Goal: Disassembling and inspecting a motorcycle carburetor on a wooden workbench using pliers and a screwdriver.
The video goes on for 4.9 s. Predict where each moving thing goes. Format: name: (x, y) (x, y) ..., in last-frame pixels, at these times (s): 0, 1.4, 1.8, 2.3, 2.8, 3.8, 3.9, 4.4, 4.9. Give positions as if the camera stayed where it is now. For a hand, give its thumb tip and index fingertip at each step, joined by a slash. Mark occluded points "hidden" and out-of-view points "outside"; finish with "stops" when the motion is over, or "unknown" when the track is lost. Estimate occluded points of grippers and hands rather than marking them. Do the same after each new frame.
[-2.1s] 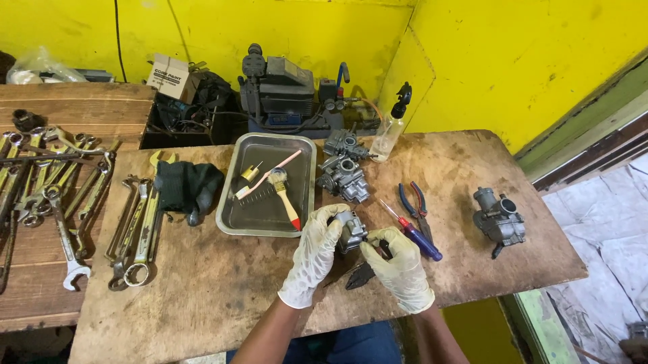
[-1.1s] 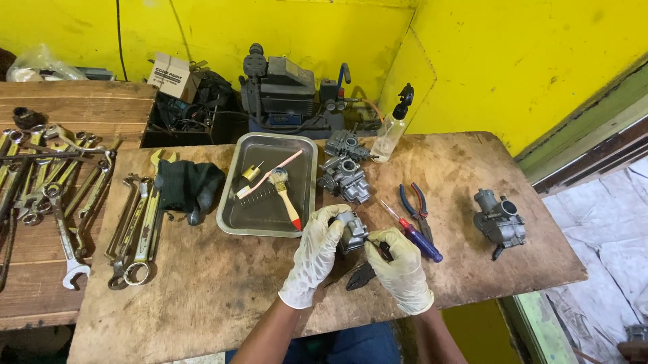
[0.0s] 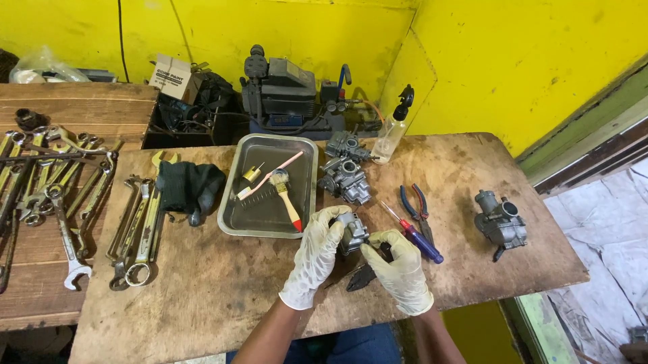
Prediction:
dark brown-handled screwdriver: (384, 250) (385, 254) (354, 205) (386, 188) (373, 238) (361, 233) (366, 240) (363, 233) (369, 239)
right hand: (365, 246)/(368, 241) (371, 242)/(371, 238) (329, 202)/(331, 199) (380, 191)/(366, 183) (389, 232)/(373, 230) (358, 227)/(349, 216) (350, 240)/(356, 223) (372, 227)/(362, 217) (361, 236)/(363, 223)

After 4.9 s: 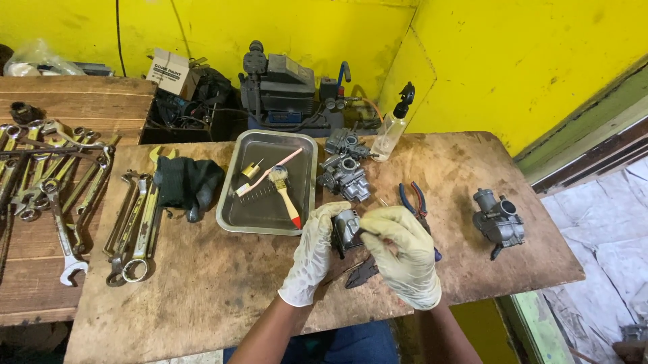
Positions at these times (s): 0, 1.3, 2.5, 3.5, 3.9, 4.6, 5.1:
silver carburetor float bowl: (349, 225) (353, 224) (351, 220) (352, 220) (349, 218) (323, 202) (306, 205)
dark brown-handled screwdriver: (369, 236) (358, 258) (357, 256) (361, 251) (359, 250) (337, 233) (333, 196)
left hand: (342, 220)/(350, 207) (345, 218)/(351, 206) (345, 225)/(344, 203) (329, 220)/(346, 200) (325, 221)/(342, 198) (303, 207)/(313, 182) (298, 200)/(298, 178)
right hand: (360, 233)/(362, 220) (345, 241)/(351, 250) (347, 240)/(350, 245) (349, 233)/(353, 238) (346, 232)/(349, 235) (316, 218)/(319, 223) (309, 195)/(310, 194)

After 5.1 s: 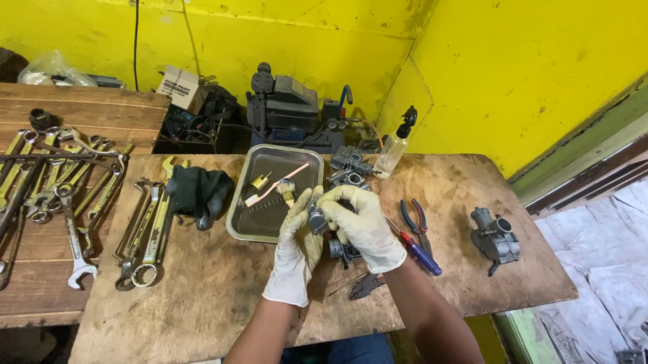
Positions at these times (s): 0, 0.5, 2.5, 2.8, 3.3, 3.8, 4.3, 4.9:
silver carburetor float bowl: (317, 215) (313, 225) (270, 226) (274, 228) (267, 241) (283, 235) (236, 188) (265, 190)
dark brown-handled screwdriver: (344, 206) (340, 193) hidden hidden hidden hidden (401, 231) (403, 248)
left hand: (308, 211)/(307, 190) (296, 211)/(303, 195) (241, 214)/(276, 193) (242, 215)/(278, 195) (242, 215)/(274, 204) (263, 216)/(276, 207) (233, 177)/(229, 173) (288, 205)/(259, 181)
right hand: (322, 204)/(323, 204) (321, 191)/(321, 190) outside/(297, 356) (289, 297)/(280, 282) (289, 263)/(263, 222) (284, 256)/(273, 206) (369, 232)/(373, 199) (376, 243)/(381, 220)

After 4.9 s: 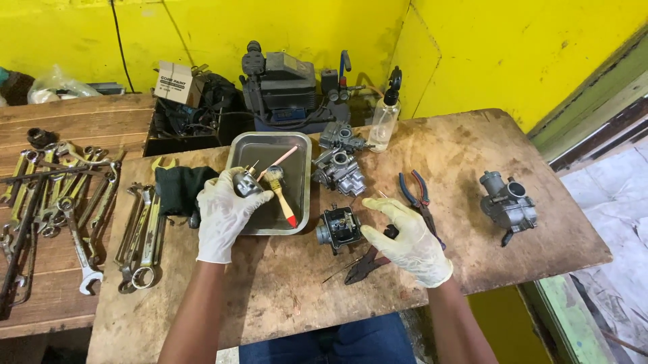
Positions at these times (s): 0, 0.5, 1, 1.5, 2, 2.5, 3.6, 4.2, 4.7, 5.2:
carburetor body with black float: (340, 226) (340, 226) (340, 226) (340, 226) (339, 227) (336, 228) (335, 235) (332, 235) (327, 238) (328, 239)
silver carburetor float bowl: (246, 184) (252, 193) (256, 198) (253, 199) stops
dark brown-handled screwdriver: (391, 232) (378, 236) (375, 238) (377, 238) (368, 240) (366, 245) (370, 257) (392, 222) (371, 217) (350, 222)
left hand: (272, 196)/(241, 174) (271, 212)/(250, 186) (276, 218)/(253, 175) (313, 234)/(282, 171) (342, 272)/(328, 200) (324, 250)/(319, 208) (326, 255)/(328, 212) (326, 261)/(325, 219) (320, 267)/(316, 223) (320, 267)/(317, 224)
right hand: (361, 229)/(364, 203) (350, 248)/(354, 207) (350, 252)/(350, 213) (350, 250)/(351, 213) (341, 257)/(349, 207) (339, 255)/(354, 215) (352, 252)/(354, 238) (391, 226)/(385, 206) (369, 224)/(378, 215) (358, 230)/(358, 226)

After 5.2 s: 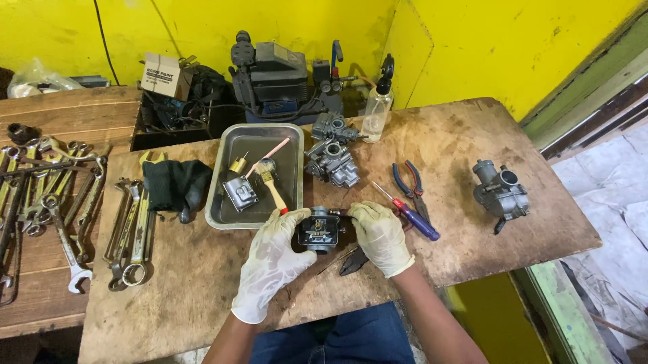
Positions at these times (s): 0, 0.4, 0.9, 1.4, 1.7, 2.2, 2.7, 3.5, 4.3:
thin metal needle: (333, 264) (333, 264) (333, 264) (317, 284) (312, 286) (323, 261) (332, 234) stops
left hand: (312, 259)/(309, 215) (308, 255)/(307, 212) (308, 254)/(307, 210) (310, 255)/(307, 210) (312, 256)/(309, 210) (313, 256)/(310, 210) (326, 253)/(315, 208) (328, 246)/(321, 208) (328, 246)/(323, 213)
right hand: (350, 221)/(350, 217) (346, 247)/(347, 242) (332, 272)/(334, 262) (337, 266)/(329, 269) (331, 263)/(332, 275) (350, 261)/(333, 256) (344, 239)/(341, 234) (340, 237)/(337, 235) (340, 237)/(338, 238)

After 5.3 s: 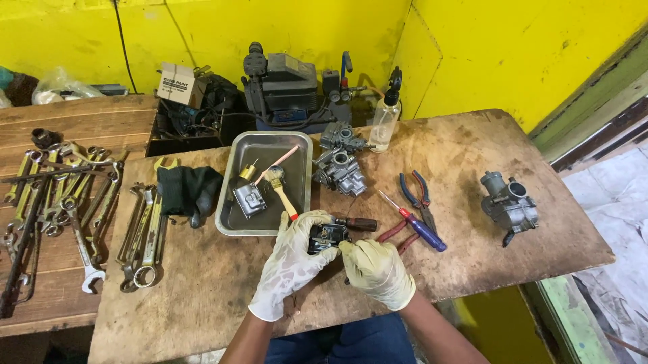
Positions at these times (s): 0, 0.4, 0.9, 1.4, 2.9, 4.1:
left hand: (337, 252)/(330, 224) (335, 251)/(331, 224) (335, 251)/(331, 225) (334, 252)/(330, 223) (317, 251)/(316, 220) (312, 247)/(311, 242)
right hand: (346, 249)/(346, 251) (346, 248)/(343, 247) (345, 249)/(343, 248) (347, 249)/(342, 244) (340, 246)/(336, 223) (340, 244)/(337, 226)

